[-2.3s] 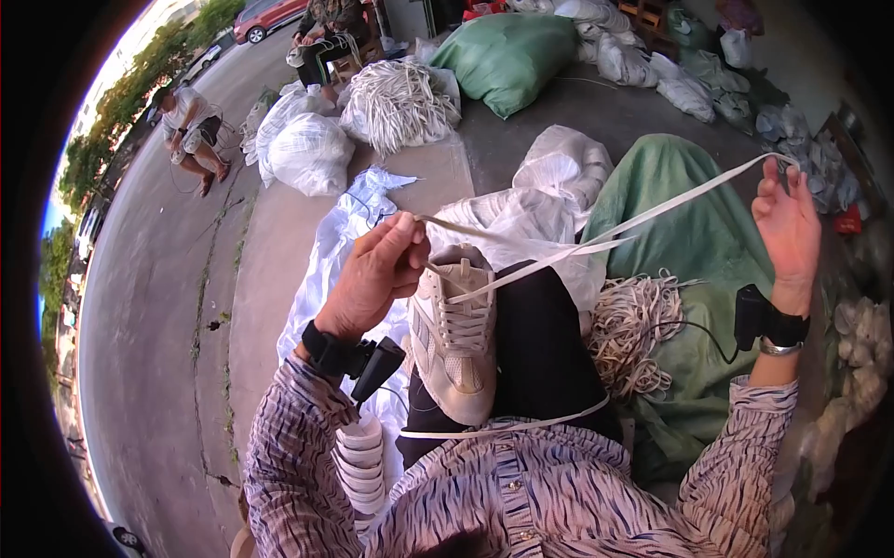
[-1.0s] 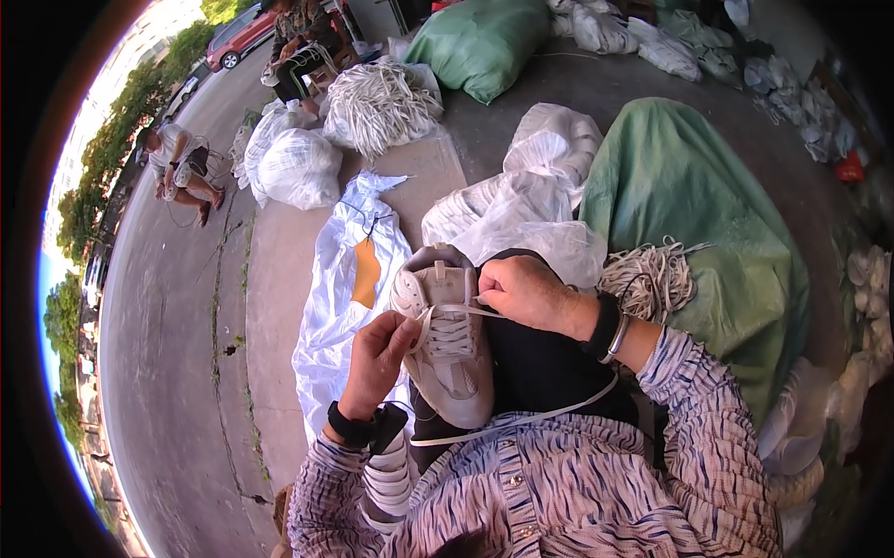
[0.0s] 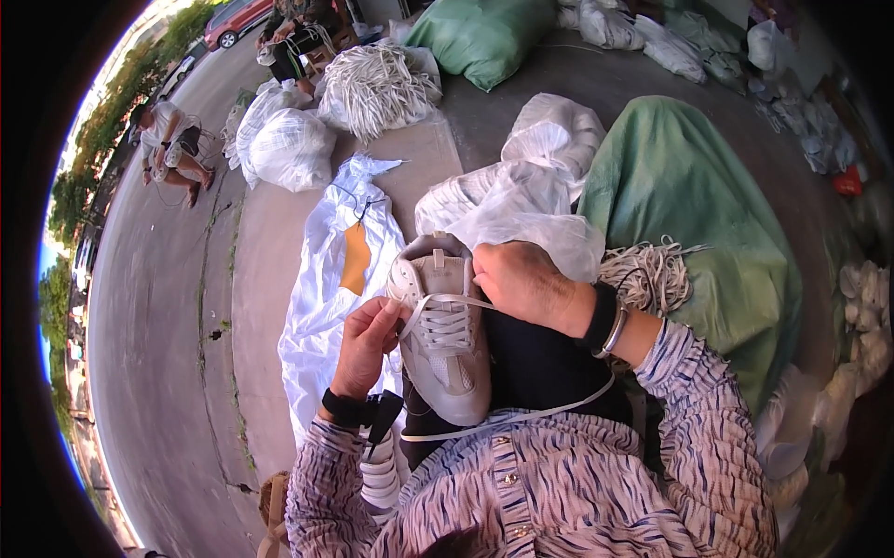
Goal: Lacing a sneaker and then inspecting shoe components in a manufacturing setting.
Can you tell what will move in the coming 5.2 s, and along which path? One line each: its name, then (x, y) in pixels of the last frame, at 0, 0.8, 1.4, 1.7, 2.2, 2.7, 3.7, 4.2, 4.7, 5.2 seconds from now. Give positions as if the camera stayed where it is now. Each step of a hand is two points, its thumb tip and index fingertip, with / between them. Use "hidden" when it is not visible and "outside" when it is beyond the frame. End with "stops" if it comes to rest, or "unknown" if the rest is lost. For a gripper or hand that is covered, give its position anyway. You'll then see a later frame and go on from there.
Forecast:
flat white shoelace: (444, 299) (445, 301) (445, 299) (445, 299) (453, 305) (473, 315) (460, 310) (441, 265) (437, 279) (446, 291)
left hand: (393, 302)/(406, 318) (403, 302)/(408, 319) (401, 299)/(409, 316) (406, 297)/(417, 313) (411, 291)/(409, 276) (421, 314)/(420, 303) (409, 249)/(423, 247) (435, 255)/(442, 261) (304, 254)/(302, 236) (265, 278)/(264, 261)
right hand: (484, 280)/(492, 284) (497, 293)/(497, 294) (486, 286)/(491, 283) (485, 289)/(488, 285) (471, 291)/(472, 288) (482, 306)/(469, 292) (425, 258)/(426, 280) (538, 116)/(503, 165) (612, 142)/(594, 151) (499, 293)/(502, 297)

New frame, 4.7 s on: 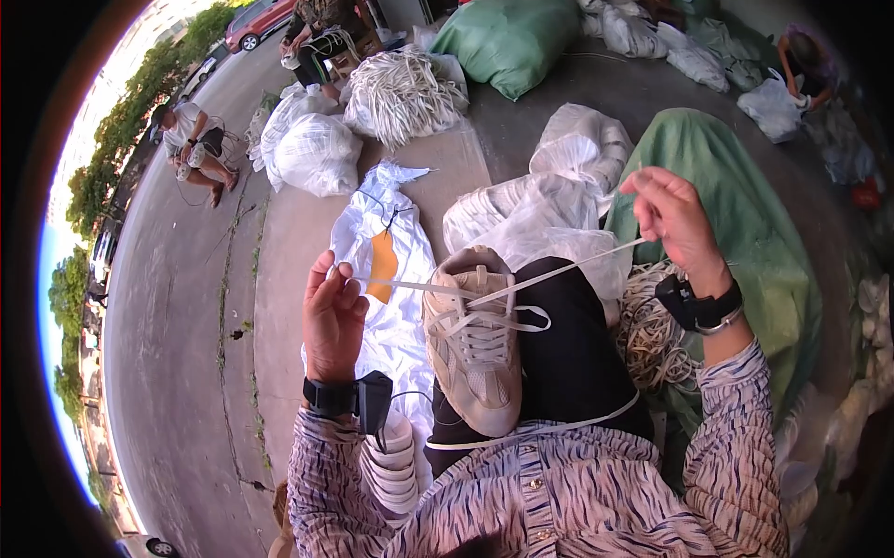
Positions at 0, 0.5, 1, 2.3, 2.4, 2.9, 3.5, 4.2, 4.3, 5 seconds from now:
beige sneaker upper: (475, 346) (477, 345) (474, 350) (476, 348) (474, 349) (473, 353) (471, 353) (472, 349) (469, 349) (404, 341)
flat white shoelace: (475, 300) (479, 307) (472, 309) (489, 310) (490, 310) (474, 318) (478, 323) (473, 311) (466, 313) (387, 342)
left hand: (336, 268)/(334, 249) (294, 288)/(293, 270) (359, 280)/(358, 259) (424, 298)/(428, 295) (425, 301)/(434, 304) (436, 299)/(440, 312) (451, 293)/(444, 305) (403, 293)/(432, 293) (397, 282)/(415, 282) (361, 297)/(380, 285)
right hand: (650, 166)/(632, 175) (532, 311)/(534, 315) (516, 291)/(517, 289) (491, 211)/(496, 216) (536, 133)/(537, 140) (469, 298)/(469, 294) (471, 294)/(471, 293) (517, 288)/(524, 284) (509, 303)/(519, 298) outside

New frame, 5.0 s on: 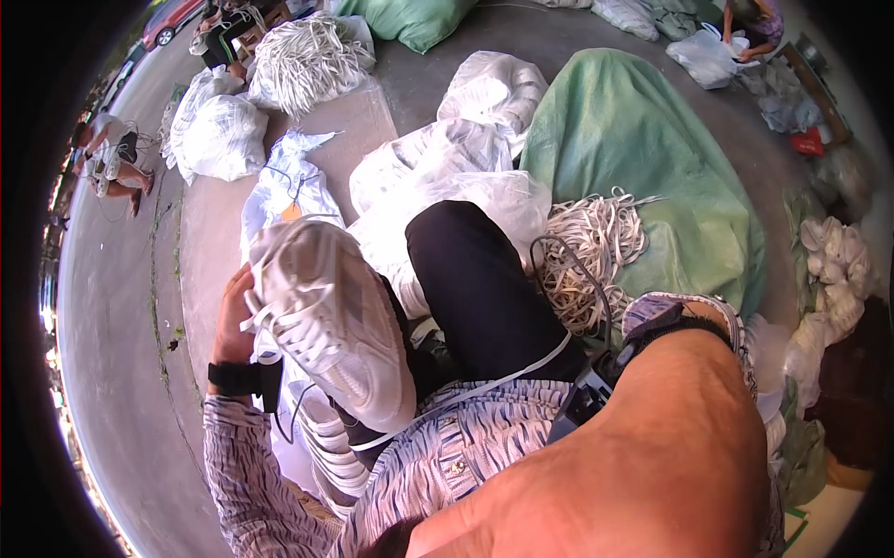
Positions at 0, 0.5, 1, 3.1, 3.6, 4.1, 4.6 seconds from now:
beige sneaker upper: (310, 314) (244, 349) (241, 355) hidden hidden hidden hidden
flat white shoelace: (291, 318) (200, 348) (201, 359) hidden hidden hidden hidden
beige sneaker upper: hidden (329, 353) (325, 355) (371, 314) (386, 321) stops
left hand: (257, 274)/(275, 257) (225, 304)/(248, 279) (216, 308)/(241, 276) (380, 299)/(316, 226) (403, 302)/(351, 223) (399, 286)/(376, 239) (410, 318)/(420, 299)
right hand: outside outside (331, 231)/(344, 235) (374, 219)/(370, 194) (409, 238)/(398, 221) (433, 247)/(421, 238) (437, 249)/(437, 246)

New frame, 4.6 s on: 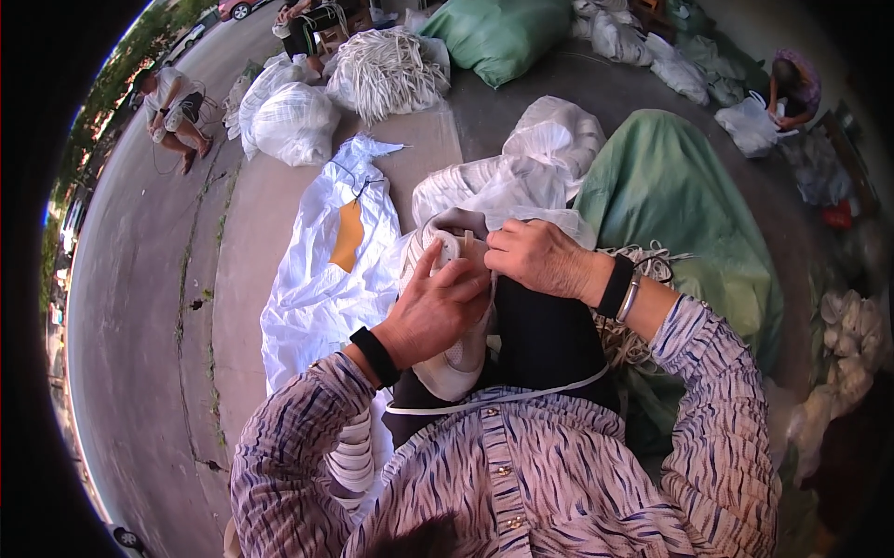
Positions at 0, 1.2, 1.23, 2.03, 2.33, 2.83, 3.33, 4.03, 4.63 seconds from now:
beige sneaker upper: (453, 310) (454, 286) (454, 286) (454, 286) (454, 286) (454, 286) (454, 286) (455, 296) (454, 283)
flat white shoelace: (500, 400) (531, 311) (531, 306) (521, 287) (536, 286) (513, 299) (494, 302) (446, 255) (459, 305)
left hand: (471, 316)/(483, 302) (459, 351)/(464, 357) (441, 346)/(447, 355) (465, 299)/(472, 304) (420, 326)/(422, 335) (357, 317)/(360, 327) (476, 305)/(478, 287) (456, 297)/(437, 228) (452, 311)/(442, 244)
right hand: (506, 261)/(507, 258) (594, 309)/(608, 311) (608, 290)/(621, 294) (574, 283)/(566, 287) (648, 248)/(649, 254) (707, 239)/(711, 237) (504, 304)/(493, 309) (463, 259)/(454, 255) (472, 303)/(471, 302)

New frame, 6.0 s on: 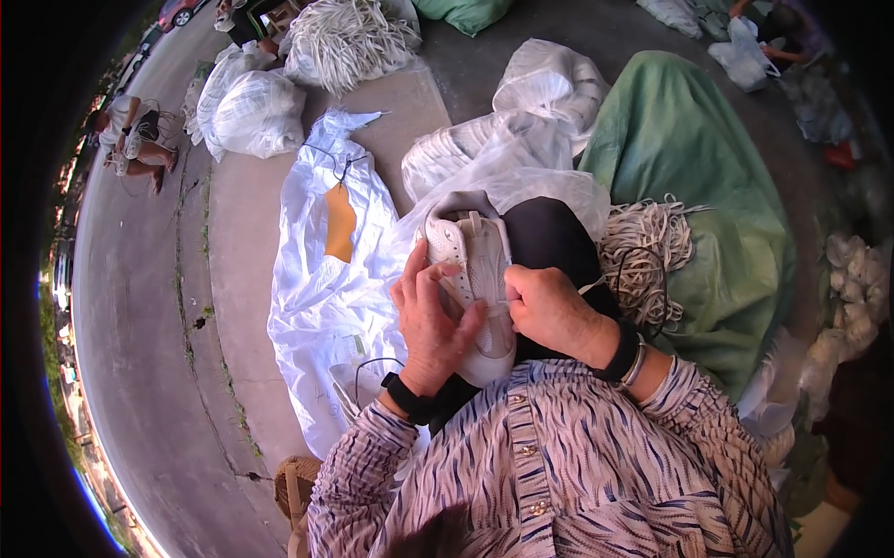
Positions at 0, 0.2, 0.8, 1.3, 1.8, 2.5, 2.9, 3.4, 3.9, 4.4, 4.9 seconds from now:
flat white shoelace: (503, 301) (501, 301) (496, 308) (488, 310) (499, 309) (524, 303) (501, 304) (483, 305) (514, 306) (513, 311) (511, 339)
right hand: (514, 296)/(515, 292) (513, 296)/(512, 293) (507, 300)/(509, 298) (500, 307)/(500, 307) (539, 322)/(535, 309) (791, 245)/(787, 221) (830, 300)/(826, 286) (766, 281)/(762, 281) (527, 301)/(525, 298) (520, 306)/(523, 308) (507, 306)/(504, 318)

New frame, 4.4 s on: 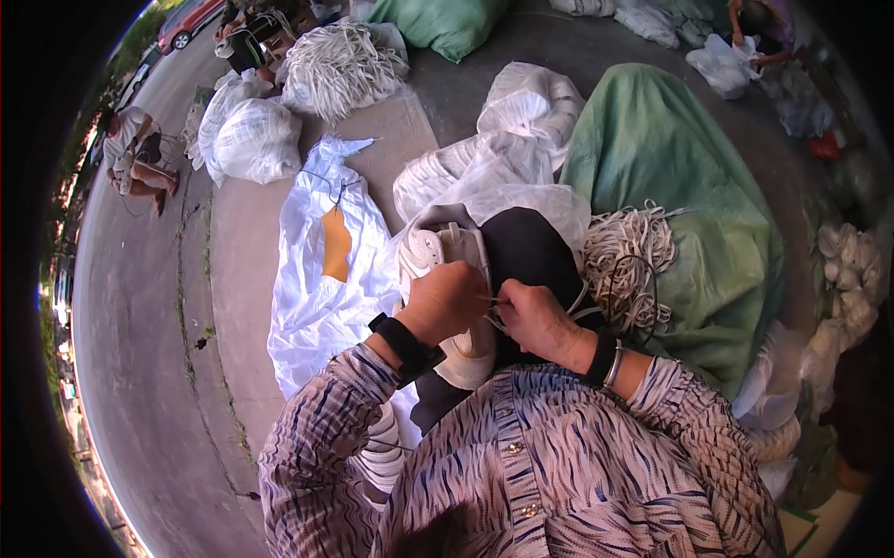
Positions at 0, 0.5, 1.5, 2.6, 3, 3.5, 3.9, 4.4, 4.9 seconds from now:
flat white shoelace: (494, 312) (494, 340) (488, 339) (497, 336) (503, 344) (499, 334) (506, 337) (489, 309) (508, 287)
left hand: (479, 302)/(474, 304) (481, 316)/(474, 308) (471, 308)/(472, 296) (466, 301)/(468, 298) (470, 302)/(467, 301) (466, 307)/(463, 306) (474, 303)/(467, 303) (465, 254)/(466, 259) (439, 262)/(446, 249)
right hand: (501, 308)/(504, 310) (489, 309)/(487, 321) (489, 310)/(487, 301) (492, 310)/(484, 307) (495, 313)/(484, 309) (490, 311)/(495, 309) (490, 308)/(495, 304) (488, 292)/(492, 293) (679, 172)/(669, 172)

